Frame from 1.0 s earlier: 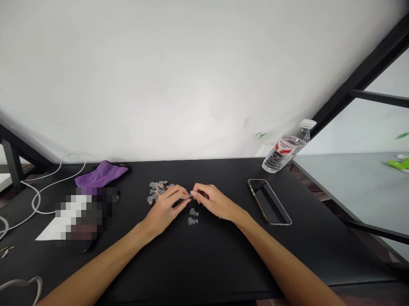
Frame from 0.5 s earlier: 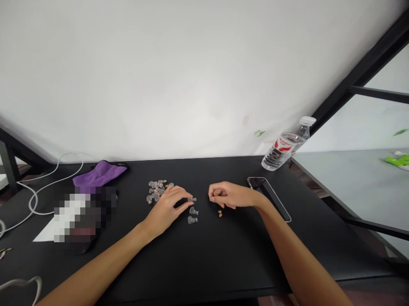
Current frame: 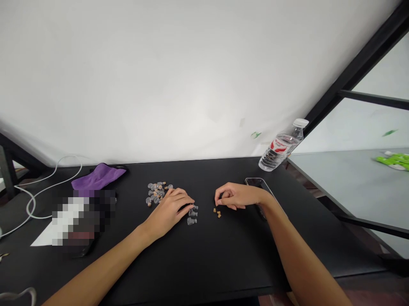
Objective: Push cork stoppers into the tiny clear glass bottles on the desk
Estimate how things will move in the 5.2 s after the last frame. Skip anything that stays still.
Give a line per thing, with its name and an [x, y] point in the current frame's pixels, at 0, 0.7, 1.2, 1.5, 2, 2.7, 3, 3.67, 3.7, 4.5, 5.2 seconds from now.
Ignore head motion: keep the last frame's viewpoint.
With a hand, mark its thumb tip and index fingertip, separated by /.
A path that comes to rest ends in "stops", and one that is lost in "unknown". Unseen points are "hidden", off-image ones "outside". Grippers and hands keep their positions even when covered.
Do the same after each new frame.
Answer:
tiny clear glass bottle: hidden hidden [175, 196] [175, 196] [189, 202] [189, 197] [191, 202] stops
small cork stopper: hidden hidden hidden hidden [192, 201] [215, 197] [219, 204] [221, 208] stops
small cork stopper: hidden hidden hidden hidden hidden hidden hidden hidden hidden [190, 201] [219, 197]
left hand: [193, 206]/[196, 204] [179, 191]/[183, 193] [179, 196]/[179, 192] [177, 197]/[179, 194] [190, 207]/[193, 201] [191, 200]/[192, 197] [194, 203]/[196, 201] [175, 206]/[175, 199] [174, 209]/[174, 199] [187, 202]/[190, 199] [189, 197]/[191, 192]
right hand: [217, 204]/[219, 207] [216, 208]/[219, 209] [216, 203]/[222, 209] [216, 202]/[223, 209] [191, 199]/[194, 204] [214, 198]/[221, 200] [216, 202]/[225, 207] [210, 179]/[219, 191] [210, 179]/[218, 190] [189, 201]/[195, 206] [218, 200]/[225, 201]

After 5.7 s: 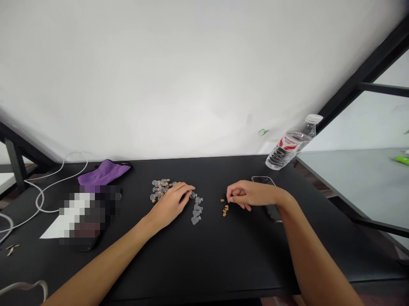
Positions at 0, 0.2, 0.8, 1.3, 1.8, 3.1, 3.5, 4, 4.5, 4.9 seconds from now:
tiny clear glass bottle: hidden hidden hidden hidden [161, 193] [194, 198] [186, 194] [188, 196] [188, 196] [191, 199]
left hand: [189, 193]/[197, 190] [189, 193]/[197, 191] [173, 189]/[176, 189] [169, 204]/[165, 195] [169, 199]/[165, 199] [197, 205]/[198, 201] [191, 197]/[190, 194] [193, 199]/[194, 196] stops
right hand: [228, 203]/[232, 204] [222, 199]/[225, 199] [222, 199]/[228, 200] [224, 200]/[231, 203] [222, 200]/[230, 202] [197, 200]/[203, 202] [213, 186]/[224, 189] [212, 187]/[221, 191] stops

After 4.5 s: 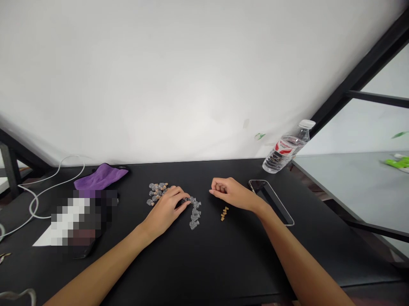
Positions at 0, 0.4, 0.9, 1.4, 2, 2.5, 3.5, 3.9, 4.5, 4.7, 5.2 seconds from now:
tiny clear glass bottle: hidden hidden hidden [166, 191] [189, 197] [193, 201] [186, 213] [187, 215] [184, 212] stops
small cork stopper: hidden hidden hidden hidden hidden [195, 199] [225, 204] stops
left hand: [189, 201]/[192, 200] [190, 203]/[194, 202] [190, 205]/[195, 203] [171, 189]/[173, 186] [188, 198]/[190, 197] [192, 201]/[193, 202] [184, 214]/[185, 214] [187, 216]/[185, 215] [178, 192]/[179, 194] [173, 188]/[169, 182] [174, 189]/[176, 190]
right hand: [210, 191]/[218, 195] [210, 191]/[218, 195] [210, 191]/[218, 195] [211, 191]/[219, 195] [199, 195]/[202, 201] [195, 193]/[204, 207] [221, 204]/[229, 205] [223, 202]/[229, 205] [220, 195]/[227, 199] [218, 193]/[225, 197] [210, 190]/[215, 195]

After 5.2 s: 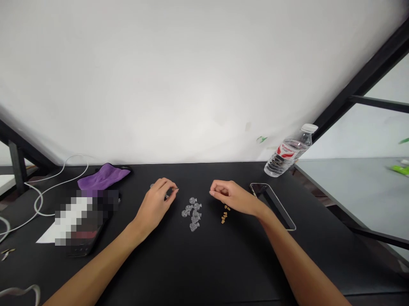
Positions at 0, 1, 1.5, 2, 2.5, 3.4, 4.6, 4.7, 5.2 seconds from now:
tiny clear glass bottle: hidden [192, 202] [189, 201] [187, 201] [188, 211] [189, 217] stops
small cork stopper: hidden hidden [193, 202] [216, 193] [225, 204] stops
left hand: [175, 189]/[177, 191] [188, 207]/[198, 196] [187, 206]/[194, 194] [190, 203]/[190, 195] [191, 213]/[192, 207] [190, 224]/[194, 217] [180, 199]/[184, 201] [180, 201]/[185, 201] [181, 205]/[184, 201]
right hand: [210, 192]/[215, 197] [189, 207]/[194, 207] [191, 202]/[192, 205] [215, 194]/[218, 194] [223, 205]/[222, 206] [221, 202]/[221, 203] [217, 196]/[221, 199] stops

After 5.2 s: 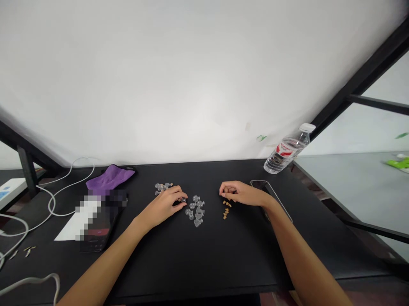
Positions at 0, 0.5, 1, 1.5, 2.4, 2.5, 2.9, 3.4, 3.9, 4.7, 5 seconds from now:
tiny clear glass bottle: [182, 200] [184, 197] [186, 199] [191, 202] [190, 197] [190, 197] [190, 197] [190, 197] [190, 197] hidden hidden
tiny clear glass bottle: hidden hidden hidden hidden hidden hidden hidden hidden hidden [188, 197] [195, 204]
left hand: [185, 203]/[189, 200] [186, 200]/[191, 198] [185, 201]/[193, 200] [188, 204]/[196, 201] [171, 186]/[173, 183] [172, 187]/[174, 184] [175, 189]/[178, 186] [182, 193]/[187, 190] [162, 181]/[166, 179] [186, 197]/[193, 193] [194, 207]/[202, 201]
right hand: [220, 195]/[222, 197] [219, 194]/[221, 196] [219, 194]/[221, 196] [219, 194]/[222, 196] [219, 193]/[221, 196] [218, 193]/[221, 196] [218, 193]/[221, 196] [218, 193]/[221, 196] [218, 193]/[221, 196] [208, 192]/[211, 195] [195, 201]/[203, 209]

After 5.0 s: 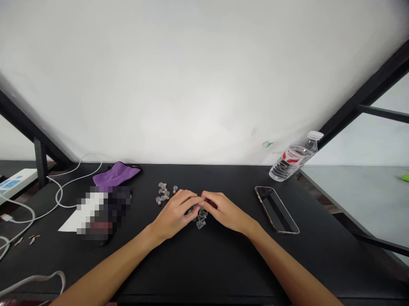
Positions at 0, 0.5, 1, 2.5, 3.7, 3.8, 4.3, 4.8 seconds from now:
tiny clear glass bottle: [199, 203] [196, 203] [187, 197] [191, 194] [190, 193] [195, 197] [188, 193] [186, 197]
small cork stopper: hidden hidden hidden [194, 193] [193, 194] [199, 197] [213, 207] [213, 207]
left hand: [198, 206]/[206, 201] [197, 204]/[203, 198] [189, 198]/[192, 197] [192, 197]/[196, 193] [192, 193]/[193, 190] [196, 198]/[196, 195] [189, 194]/[188, 194] [180, 189]/[183, 189]
right hand: [199, 200]/[207, 210] [200, 198]/[208, 207] [225, 204]/[227, 206] [215, 195]/[219, 200] [206, 196]/[206, 200] [203, 197]/[203, 202] [211, 193]/[216, 198] [225, 210]/[225, 208]

